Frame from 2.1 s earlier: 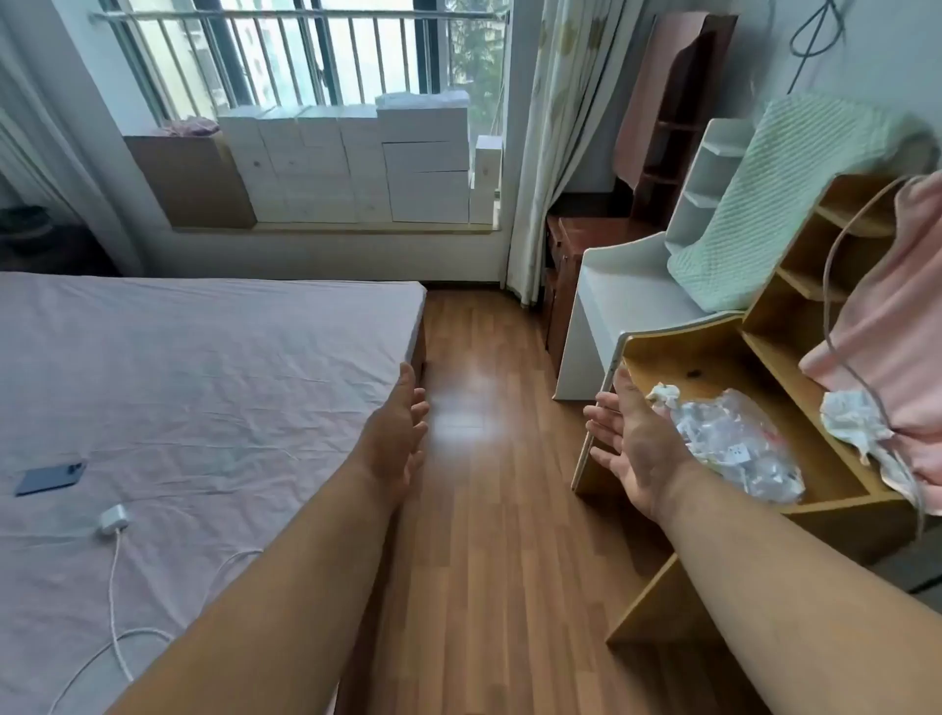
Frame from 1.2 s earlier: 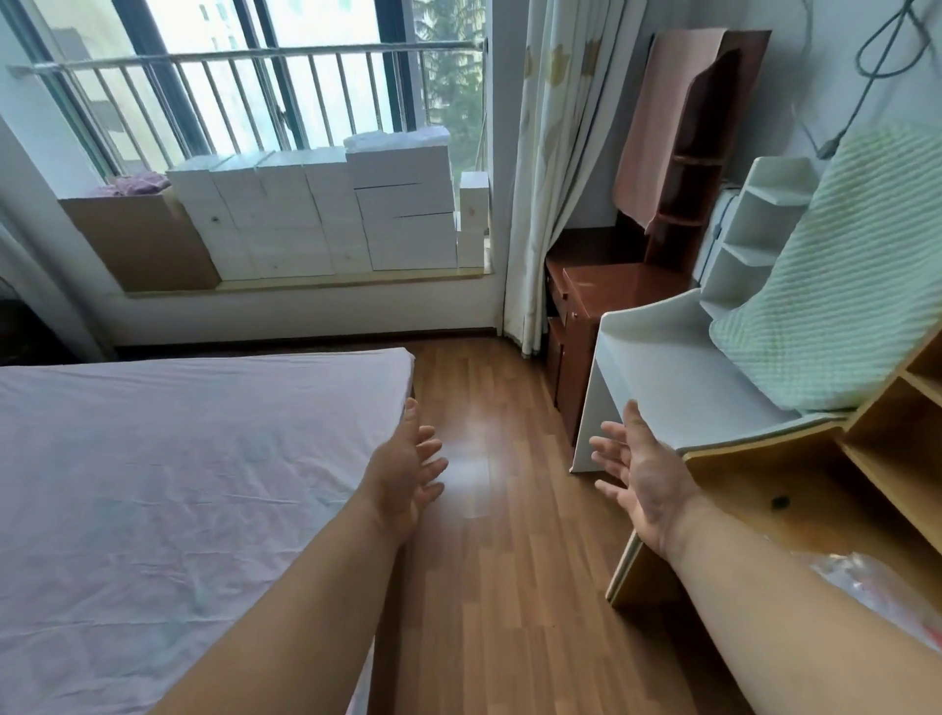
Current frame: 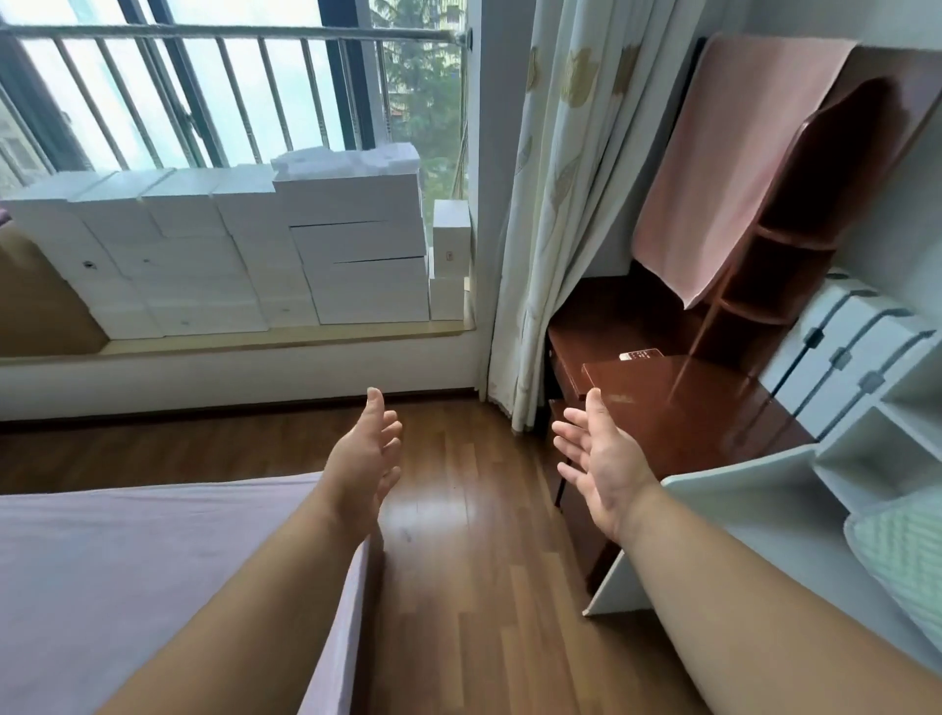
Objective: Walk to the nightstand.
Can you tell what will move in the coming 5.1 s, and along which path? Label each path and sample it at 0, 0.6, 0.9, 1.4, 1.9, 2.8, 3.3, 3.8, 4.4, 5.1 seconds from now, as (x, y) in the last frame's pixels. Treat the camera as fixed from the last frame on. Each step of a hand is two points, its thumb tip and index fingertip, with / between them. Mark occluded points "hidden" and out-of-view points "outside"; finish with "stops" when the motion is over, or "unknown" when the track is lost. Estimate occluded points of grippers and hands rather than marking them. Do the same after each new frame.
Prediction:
left hand: (378, 389)/(399, 413) (373, 276)/(390, 304) (352, 234)/(365, 269) (317, 206)/(326, 233) (247, 192)/(255, 217) (87, 230)/(94, 252) outside outside outside outside
right hand: (585, 393)/(558, 415) (512, 260)/(498, 289) (474, 219)/(460, 243) (414, 178)/(408, 207) (339, 170)/(333, 191) (156, 190)/(156, 215) (30, 214)/(33, 239) outside outside outside

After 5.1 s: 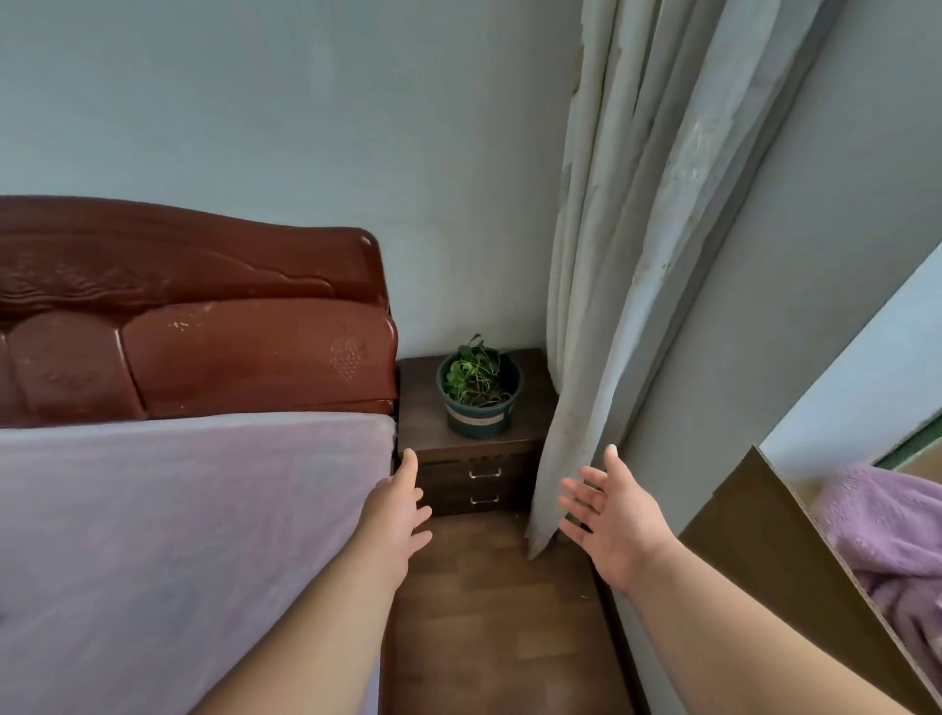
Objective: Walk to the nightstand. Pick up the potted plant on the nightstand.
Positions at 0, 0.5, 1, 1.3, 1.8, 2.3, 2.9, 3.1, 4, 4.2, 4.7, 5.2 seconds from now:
left hand: (407, 446)/(406, 467) (414, 379)/(412, 405) (422, 348)/(422, 373) (426, 342)/(426, 366) (424, 346)/(425, 368) (437, 389)/(437, 399) (434, 410)/(443, 406) (437, 407)/(453, 403) (422, 264)/(443, 272) (403, 223)/(428, 240) (361, 197)/(391, 205) (311, 207)/(343, 218)
right hand: (601, 452)/(572, 474) (563, 357)/(548, 382) (542, 333)/(532, 357) (549, 329)/(542, 353) (546, 339)/(541, 363) (533, 385)/(524, 395) (521, 398)/(508, 399) (520, 399)/(499, 398) (509, 266)/(490, 281) (499, 229)/(481, 246) (461, 202)/(442, 214) (413, 199)/(398, 221)

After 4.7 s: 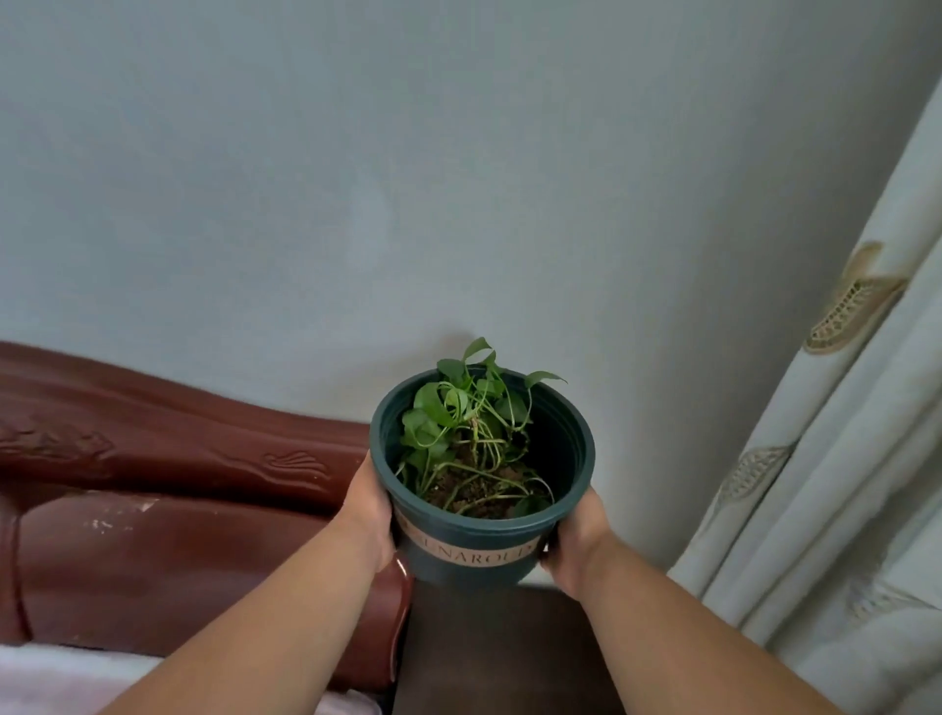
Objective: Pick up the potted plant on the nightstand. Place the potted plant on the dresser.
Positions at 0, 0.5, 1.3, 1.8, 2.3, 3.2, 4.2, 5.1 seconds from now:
left hand: (386, 436)/(434, 452) (283, 477)/(342, 490) unknown
right hand: (556, 467)/(520, 479) (474, 462)/(439, 493) unknown

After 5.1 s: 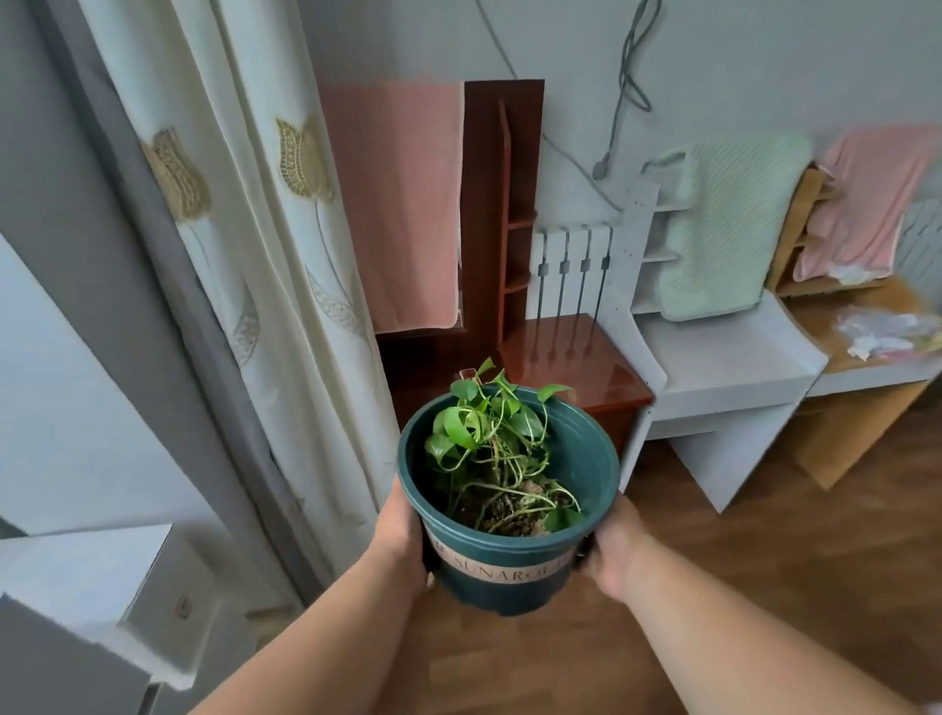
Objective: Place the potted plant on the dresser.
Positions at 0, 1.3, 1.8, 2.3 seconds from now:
left hand: (420, 456)/(455, 476) (536, 310)/(557, 328) (536, 313)/(554, 324) (531, 344)/(545, 342)
right hand: (580, 474)/(553, 490) (619, 331)/(604, 346) (611, 351)/(603, 353) (615, 359)/(612, 352)

